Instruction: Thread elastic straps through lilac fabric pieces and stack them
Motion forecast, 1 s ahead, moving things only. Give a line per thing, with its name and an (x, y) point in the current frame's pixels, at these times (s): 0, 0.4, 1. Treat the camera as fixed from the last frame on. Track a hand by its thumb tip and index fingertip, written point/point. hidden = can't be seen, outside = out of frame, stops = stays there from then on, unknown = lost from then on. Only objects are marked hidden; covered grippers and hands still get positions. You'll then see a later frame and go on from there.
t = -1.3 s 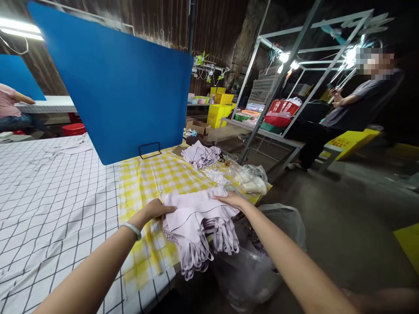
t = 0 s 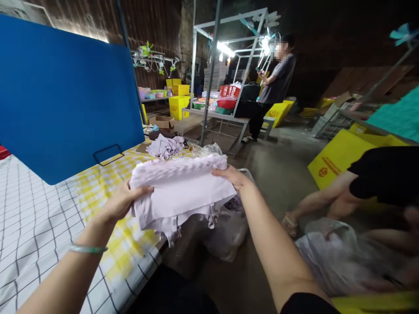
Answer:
stack of lilac fabric pieces with straps: (181, 192) (257, 223) (295, 251)
left hand: (156, 189)/(155, 178) (241, 205)/(232, 195) (286, 228)/(273, 215)
right hand: (209, 172)/(207, 168) (291, 212)/(289, 209) (338, 247)/(331, 240)

